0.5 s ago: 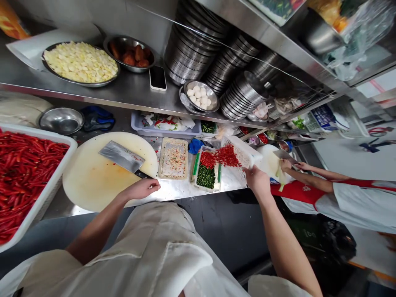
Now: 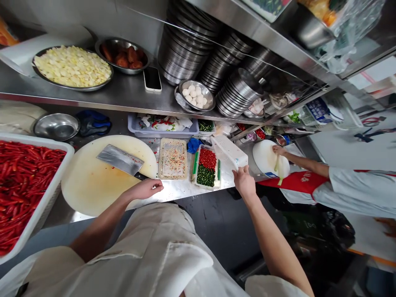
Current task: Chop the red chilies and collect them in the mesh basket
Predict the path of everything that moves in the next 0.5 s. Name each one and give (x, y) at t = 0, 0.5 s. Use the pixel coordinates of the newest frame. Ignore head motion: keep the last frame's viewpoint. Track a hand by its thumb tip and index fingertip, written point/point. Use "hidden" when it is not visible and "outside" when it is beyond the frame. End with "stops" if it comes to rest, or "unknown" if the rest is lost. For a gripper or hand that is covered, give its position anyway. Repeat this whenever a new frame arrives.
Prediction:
white mesh basket: (230, 153) (240, 156)
right hand: (234, 171)/(238, 172) (244, 175)/(244, 177)

